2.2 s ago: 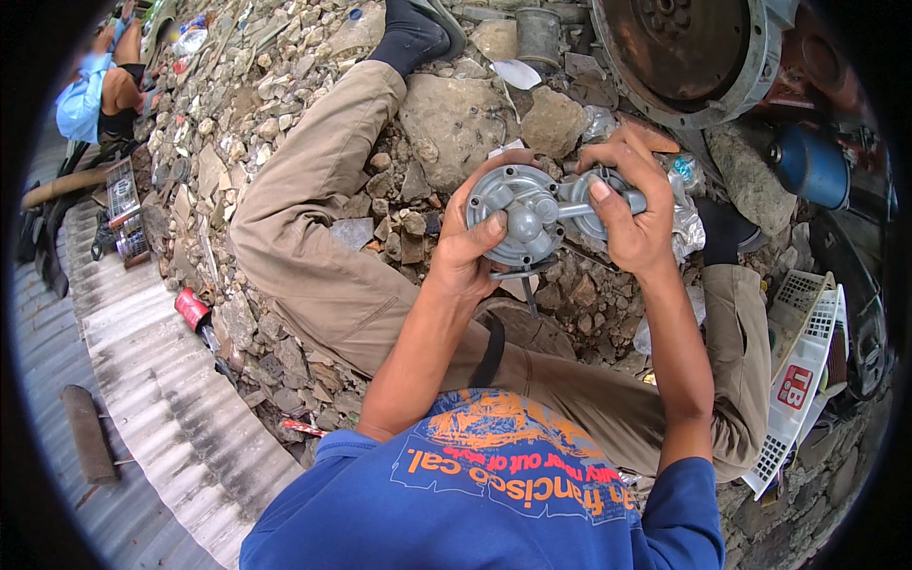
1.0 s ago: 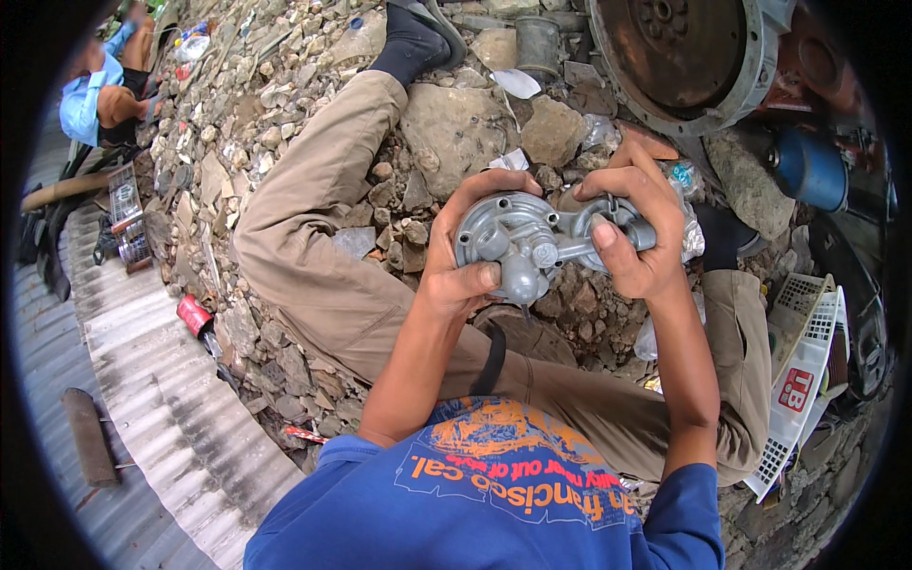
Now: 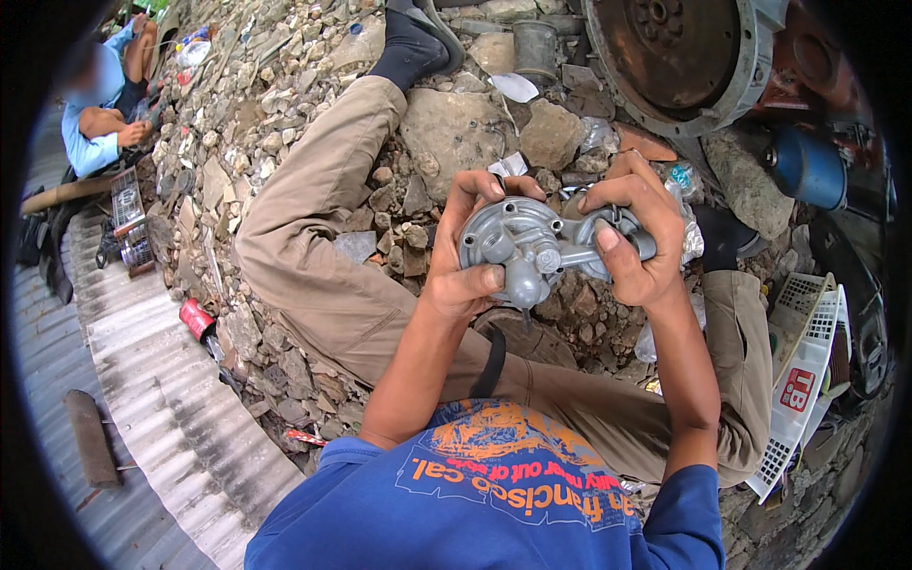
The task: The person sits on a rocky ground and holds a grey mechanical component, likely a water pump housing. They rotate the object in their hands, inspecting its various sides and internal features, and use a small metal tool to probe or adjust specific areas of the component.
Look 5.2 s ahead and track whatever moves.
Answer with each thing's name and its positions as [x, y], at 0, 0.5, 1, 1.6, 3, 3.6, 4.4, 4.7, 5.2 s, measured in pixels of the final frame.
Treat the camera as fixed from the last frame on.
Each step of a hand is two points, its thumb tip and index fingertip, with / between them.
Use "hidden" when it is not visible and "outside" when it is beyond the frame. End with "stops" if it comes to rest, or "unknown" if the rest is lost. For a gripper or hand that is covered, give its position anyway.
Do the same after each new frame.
grey metal pump housing: [546, 248] [548, 246] [546, 247] [551, 249] [499, 203] [496, 198] [500, 201] [491, 207] [498, 213]
left hand: [500, 281]/[496, 185] [500, 275]/[515, 183] [497, 278]/[526, 180] [511, 280]/[537, 183] [448, 226]/[472, 148] [453, 221]/[466, 144] [471, 223]/[474, 149] [441, 230]/[462, 152] [445, 239]/[473, 157]
right hand: [602, 233]/[596, 205] [603, 230]/[596, 204] [602, 231]/[598, 204] [606, 237]/[599, 208] [630, 231]/[625, 214] [533, 264]/[526, 240] [561, 242]/[544, 207] [574, 236]/[570, 205] [576, 181]/[584, 155]

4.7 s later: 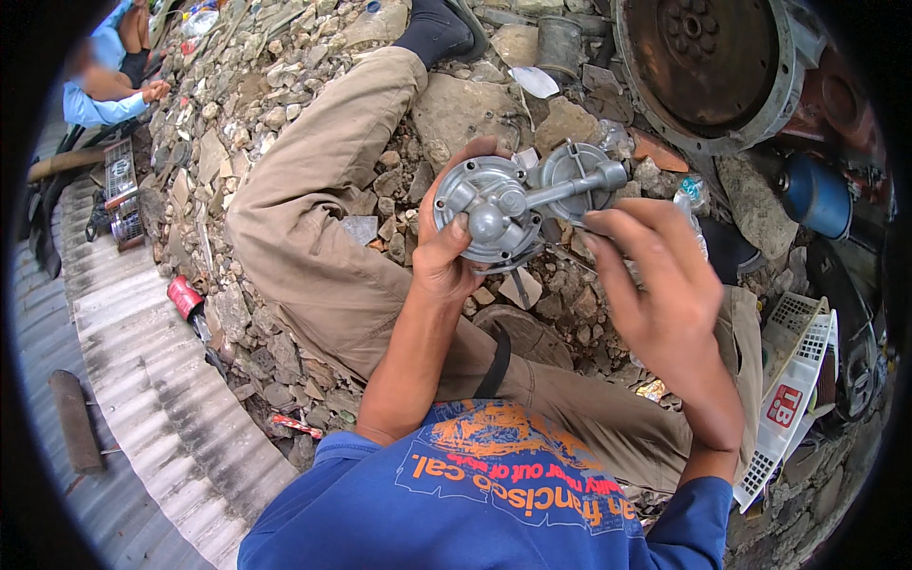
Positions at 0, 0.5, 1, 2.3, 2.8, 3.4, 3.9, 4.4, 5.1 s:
grey metal pump housing: [519, 204] [530, 212] [533, 214] [569, 189] [572, 195] [435, 162] [407, 165] [486, 156] [498, 165]
left hand: [471, 225]/[488, 143] [475, 235]/[500, 149] [479, 230]/[503, 150] [547, 247]/[523, 131] [536, 251]/[533, 140] [390, 195]/[401, 141] [368, 200]/[375, 151] [453, 205]/[432, 128] [441, 182]/[453, 126]
right hand: [604, 244]/[608, 212] [617, 189]/[626, 164] [622, 190]/[634, 167] [585, 191]/[546, 191] [585, 202]/[575, 201] [560, 141]/[562, 161] [506, 146]/[507, 127] [512, 154]/[494, 156] [528, 166]/[507, 166]

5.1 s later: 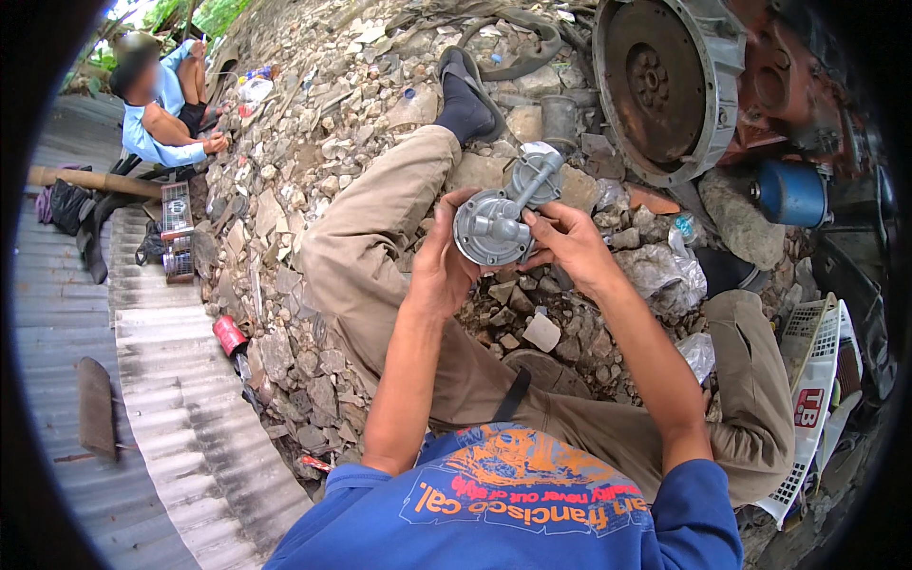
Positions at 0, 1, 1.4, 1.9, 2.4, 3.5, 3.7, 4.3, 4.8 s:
grey metal pump housing: [506, 214] [525, 240] [519, 242] [499, 229] [496, 231] [498, 235] [495, 235] [492, 231] [475, 226]
left hand: [464, 221]/[473, 188] [493, 231]/[506, 221] [487, 235]/[503, 230] [470, 233]/[488, 225] [461, 234]/[481, 230] [459, 236]/[480, 231] [459, 235]/[479, 230] [455, 234]/[474, 226] [438, 232]/[458, 227]
right hand: [527, 213]/[515, 217] [535, 247]/[535, 233] [533, 246]/[543, 230] [507, 283]/[523, 217] [496, 282]/[522, 224] [498, 283]/[522, 230] [498, 283]/[519, 228] [512, 281]/[515, 229] [507, 271]/[515, 253]

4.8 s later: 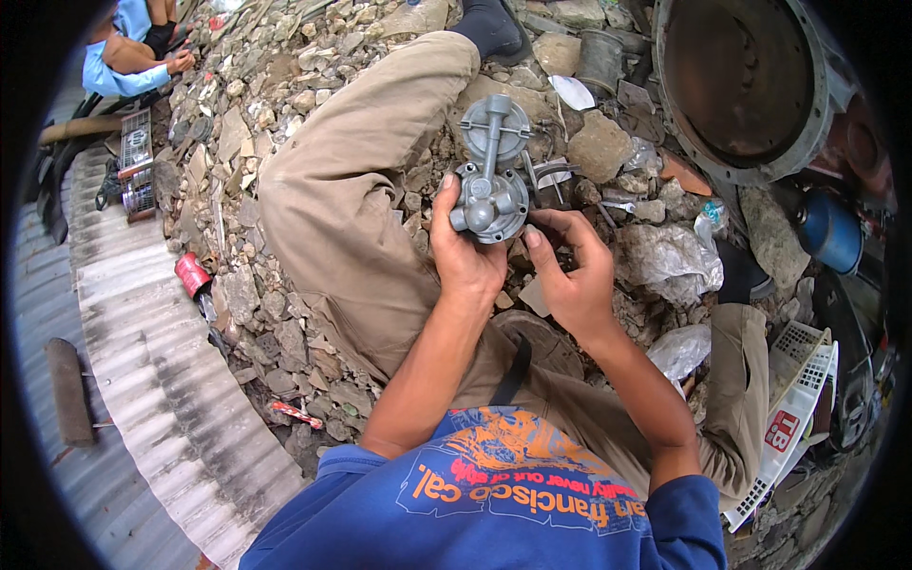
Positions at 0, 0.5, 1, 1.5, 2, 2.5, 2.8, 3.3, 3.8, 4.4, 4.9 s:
grey metal pump housing: [492, 177] [490, 176] [510, 188] [522, 193] [531, 199] [532, 201] [535, 202] [533, 202] [538, 203] [529, 195] [516, 187]
left hand: [442, 179]/[469, 175] [447, 183]/[478, 177] [460, 190]/[493, 188] [475, 190]/[501, 183] [479, 193]/[510, 193] [482, 195]/[516, 194] [490, 192]/[521, 194] [488, 195]/[518, 186] [493, 191]/[521, 191] [485, 186]/[515, 191] [471, 183]/[506, 186]
right hand: [527, 241]/[538, 218] [535, 231]/[528, 224] [545, 214]/[543, 204] [550, 212]/[541, 205] [556, 219]/[542, 210] [562, 223]/[552, 208] [563, 225]/[549, 207] [556, 224]/[548, 209] [566, 226]/[553, 209] [559, 221]/[561, 201] [540, 243]/[535, 240]

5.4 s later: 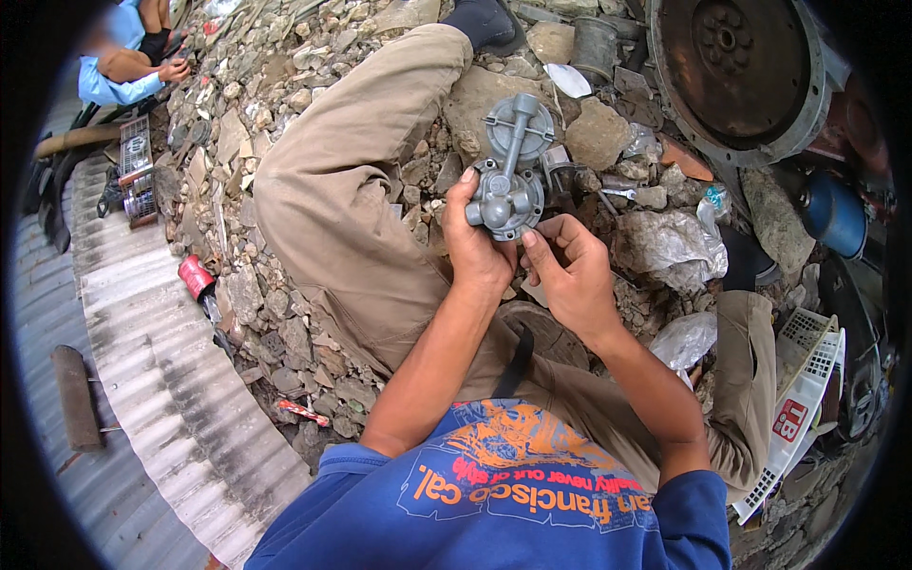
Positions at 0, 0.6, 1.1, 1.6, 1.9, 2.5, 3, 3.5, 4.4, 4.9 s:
grey metal pump housing: [512, 172] [504, 169] [503, 168] [565, 225] [578, 233] [614, 184] [652, 143] [655, 171] [652, 189] [653, 194]
left hand: [464, 173]/[489, 175] [454, 171]/[506, 183] [449, 170]/[497, 176] [534, 185]/[556, 192] [527, 171]/[578, 185] [531, 138]/[597, 145] [572, 90]/[640, 97] [586, 152]/[643, 107] [558, 191]/[640, 121] [590, 189]/[646, 123]
right hand: [527, 237]/[529, 246] [535, 231]/[523, 231] [545, 224]/[531, 221] [580, 261]/[558, 186] [586, 272]/[584, 181] [611, 228]/[641, 125] [664, 181]/[680, 100] [666, 235]/[697, 123] [668, 264]/[707, 141] [667, 267]/[698, 147]

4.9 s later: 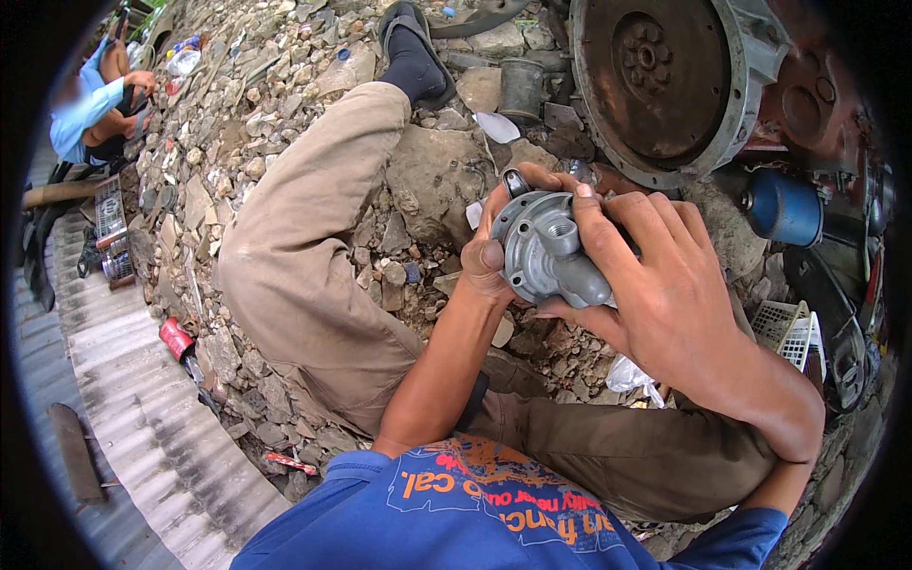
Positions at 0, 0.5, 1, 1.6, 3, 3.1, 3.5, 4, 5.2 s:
grey metal pump housing: [550, 251] [555, 238] [554, 247] [562, 248] [543, 260] [541, 265] [537, 257] [531, 248] [527, 249]
left hand: [485, 259]/[548, 177] [498, 232]/[554, 171] [478, 233]/[548, 175] [501, 245]/[560, 178] [481, 277]/[534, 182] [478, 282]/[532, 186] [469, 272]/[533, 188] [415, 280]/[531, 179] [480, 329]/[529, 170]
right hand: [573, 315]/[588, 200] [586, 292]/[585, 187] [583, 308]/[576, 202] [585, 305]/[594, 199] [581, 322]/[589, 214] [573, 326]/[587, 225] [581, 308]/[574, 252] [575, 305]/[568, 239] [563, 315]/[567, 229]

